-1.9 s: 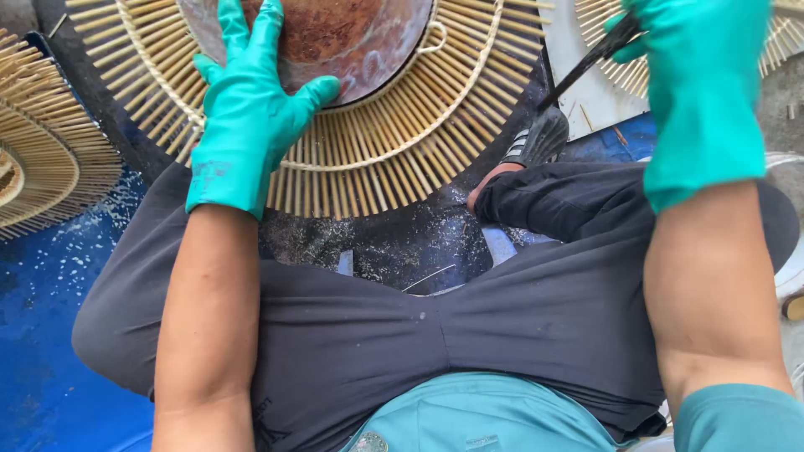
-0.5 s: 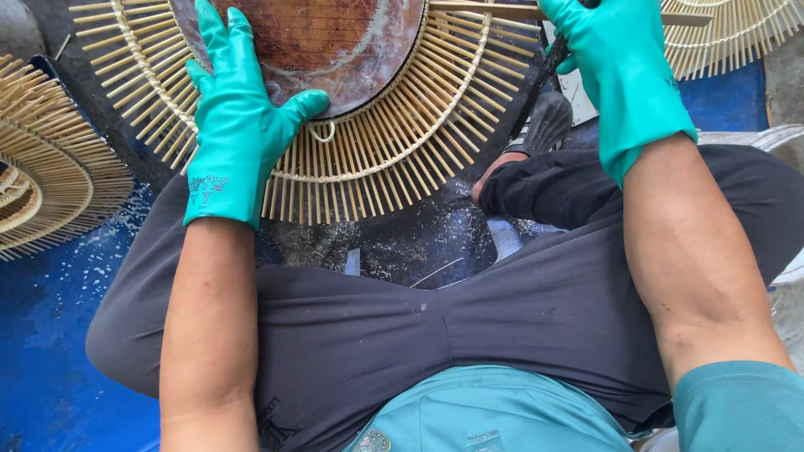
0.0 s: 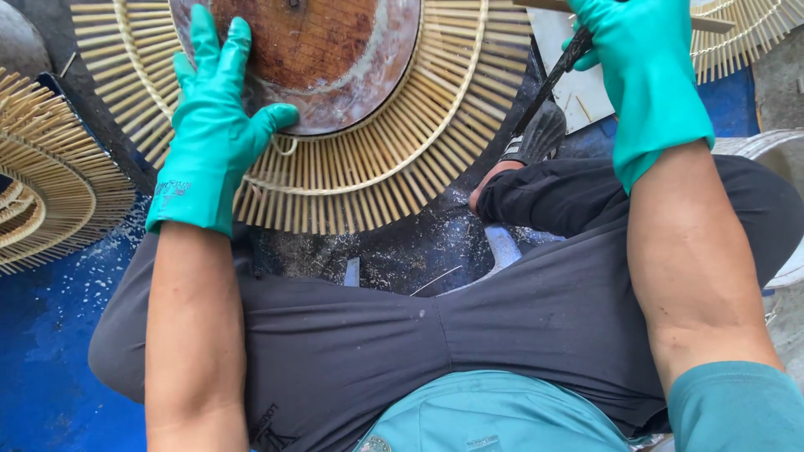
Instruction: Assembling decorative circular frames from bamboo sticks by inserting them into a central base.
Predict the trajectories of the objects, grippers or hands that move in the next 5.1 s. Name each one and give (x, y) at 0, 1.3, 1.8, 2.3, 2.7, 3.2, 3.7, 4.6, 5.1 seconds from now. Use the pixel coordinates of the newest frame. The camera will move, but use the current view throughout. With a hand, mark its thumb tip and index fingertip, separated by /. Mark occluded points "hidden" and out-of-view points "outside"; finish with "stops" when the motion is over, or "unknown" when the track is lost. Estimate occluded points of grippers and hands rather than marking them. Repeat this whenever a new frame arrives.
long dark metal blade: (578, 44) (545, 156) (557, 148) outside outside (546, 186) (542, 173) outside outside
flat bamboo measuring stick: (622, 13) hidden hidden (626, 5) outside (497, 187) (508, 165) (556, 3) outside
left hand: (292, 122)/(239, 25) (315, 137)/(245, 46) (312, 138)/(245, 46) (334, 123)/(233, 30) (313, 120)/(233, 10) (314, 113)/(228, 7) (319, 105)/(236, 12) (328, 112)/(240, 9) (307, 120)/(243, 18)
right hand: outside/(577, 2) (548, 102)/(509, 99) (562, 93)/(520, 88) outside outside (544, 133)/(517, 126) (531, 117)/(507, 102) outside outside

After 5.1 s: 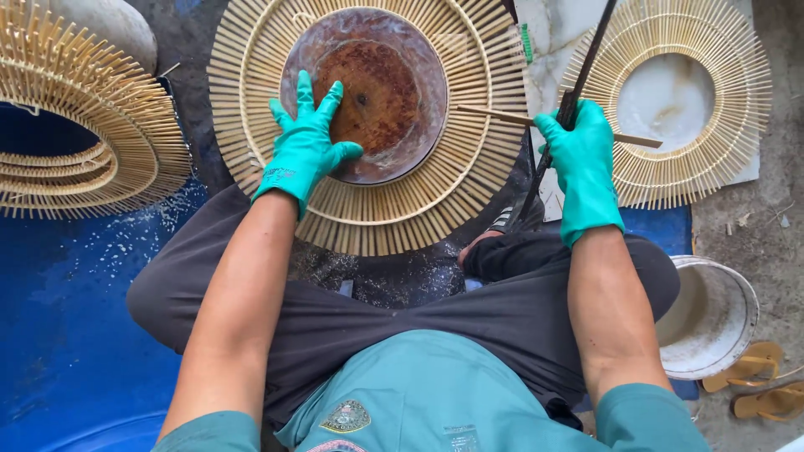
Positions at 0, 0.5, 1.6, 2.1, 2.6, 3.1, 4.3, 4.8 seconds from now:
long dark metal blade: (568, 107) (561, 109) (575, 190) (590, 112) (564, 111) (608, 161) (557, 122) (565, 122)
flat bamboo measuring stick: (558, 126) (548, 130) (506, 168) (577, 131) (546, 129) (519, 142) (540, 142) (548, 140)
left hand: (360, 159)/(338, 85) (365, 160)/(338, 84) (367, 149)/(339, 81) (379, 145)/(343, 70) (371, 148)/(346, 73) (379, 150)/(350, 74) (365, 156)/(358, 81) (381, 160)/(356, 87)
right hand: (537, 117)/(554, 119) (536, 116)/(550, 118) (507, 163)/(502, 154) (553, 115)/(569, 125) (529, 116)/(544, 124) (518, 138)/(518, 134) (521, 133)/(535, 138) (532, 126)/(545, 130)

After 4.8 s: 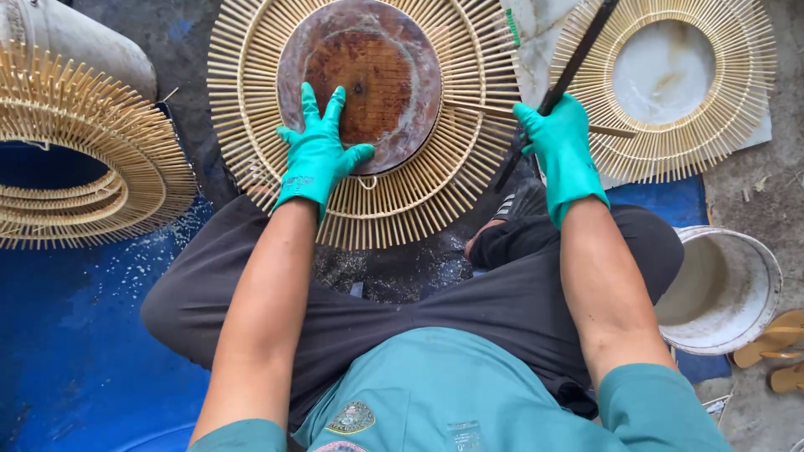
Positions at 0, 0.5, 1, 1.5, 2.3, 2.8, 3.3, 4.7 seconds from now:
round brown wooden disc: (359, 88) (357, 92) (359, 95) (355, 98) (349, 98) (345, 97) (344, 93) (348, 82)
long dark metal blade: (553, 98) (569, 95) (547, 100) (560, 91) (553, 87) (548, 91) (533, 88) outside
flat bamboo measuring stick: (538, 118) (549, 119) (534, 122) (543, 115) (537, 112) (535, 117) (524, 109) outside
left hand: (372, 157)/(339, 87) (354, 156)/(337, 93) (370, 160)/(337, 88) (367, 155)/(322, 86) (360, 152)/(321, 82) (346, 154)/(323, 86) (357, 149)/(319, 73) (351, 153)/(321, 106)
right hand: (519, 106)/(534, 109) (524, 109)/(539, 117) (513, 110)/(527, 116) (521, 102)/(539, 110) (515, 100)/(532, 106) (509, 108)/(527, 112) (498, 101)/(519, 104) outside

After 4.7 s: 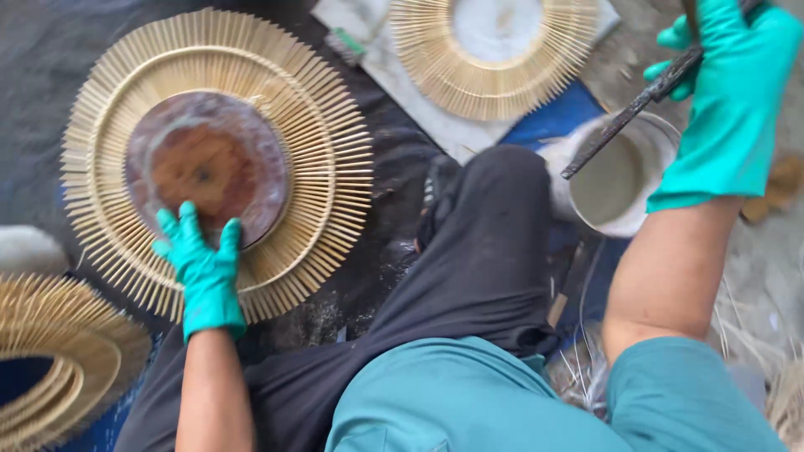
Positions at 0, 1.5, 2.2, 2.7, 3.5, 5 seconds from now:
large bamboo sunburst frame: (216, 166) (212, 192) (203, 215) (401, 78) (466, 67) (214, 202)
round brown wooden disc: (205, 172) (204, 178) (205, 171) (275, 133) (422, 52) (210, 198)
long dark metal blade: (672, 75) (573, 157) hidden hidden hidden (331, 183)
flat bamboo measuring stick: (690, 15) (599, 207) stops
left hand: (243, 229)/(192, 204) (176, 297)/(180, 282) (137, 317)/(132, 294) (382, 254)/(374, 196) (451, 105)/outside (280, 245)/(206, 212)
right hand: (698, 3)/(684, 30) (530, 46)/(524, 60) (296, 123)/(306, 146) (384, 87)/(379, 129) (440, 115)/(423, 149) (350, 216)/(344, 173)

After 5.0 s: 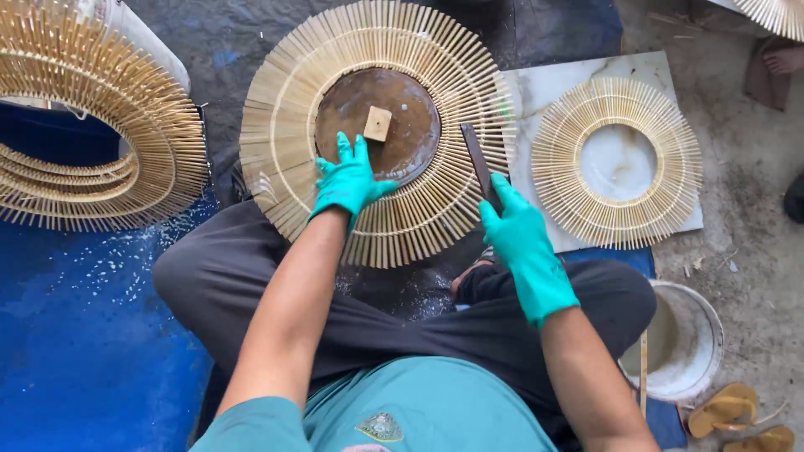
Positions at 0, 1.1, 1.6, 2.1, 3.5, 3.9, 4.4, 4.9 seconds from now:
large bamboo sunburst frame: (377, 132) (376, 126) (376, 128) (372, 126) (367, 125) (369, 124) (364, 115) (368, 120)
round brown wooden disc: (377, 128) (375, 120) (376, 122) (372, 121) (369, 120) stops
long dark metal blade: (484, 176) (522, 233) (516, 236) (513, 226) (518, 211) (518, 210) stops
left hand: (394, 196)/(361, 135) (397, 191)/(354, 127) (390, 190)/(354, 119) (395, 174)/(348, 118) (385, 164)/(343, 106) (378, 164)/(347, 102) (389, 157)/(342, 109) (381, 163)/(345, 103)
right hand: (481, 207)/(495, 176) (535, 214)/(528, 208) (514, 210)/(504, 210) (528, 205)/(513, 206) (522, 184)/(511, 190) (518, 183)/(511, 186) (519, 179)/(512, 180) (513, 183)/(507, 182)

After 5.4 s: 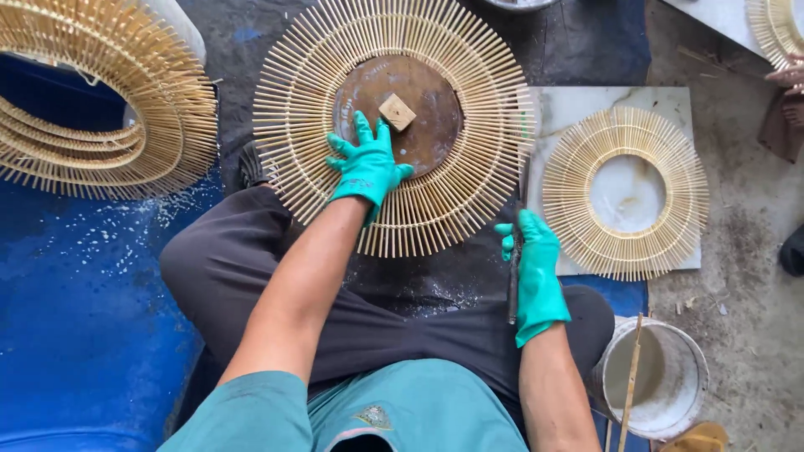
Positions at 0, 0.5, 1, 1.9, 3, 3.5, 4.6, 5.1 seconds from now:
large bamboo sunburst frame: (394, 121) (398, 123) (399, 122) (404, 123) (411, 128) (413, 130) (415, 140) (415, 138)
round brown wooden disc: (398, 116) (399, 119) (400, 118) (407, 119) (414, 124) (415, 126) (416, 138) (416, 135)
long dark metal blade: (518, 236) (525, 236) (527, 233) (529, 234) (527, 242) (535, 249) stops
left hand: (412, 175)/(382, 121) (403, 177)/(384, 118) (398, 178)/(384, 117) (405, 173)/(393, 110) (405, 175)/(399, 126) (416, 185)/(397, 127) (425, 189)/(400, 134) (406, 194)/(397, 132)
right hand: (534, 216)/(525, 214) (530, 213)/(520, 212) (538, 214)/(531, 207) (534, 212)/(525, 208) (544, 221)/(535, 220) (535, 221)/(527, 217) (546, 226)/(541, 218) (546, 224)/(542, 216)

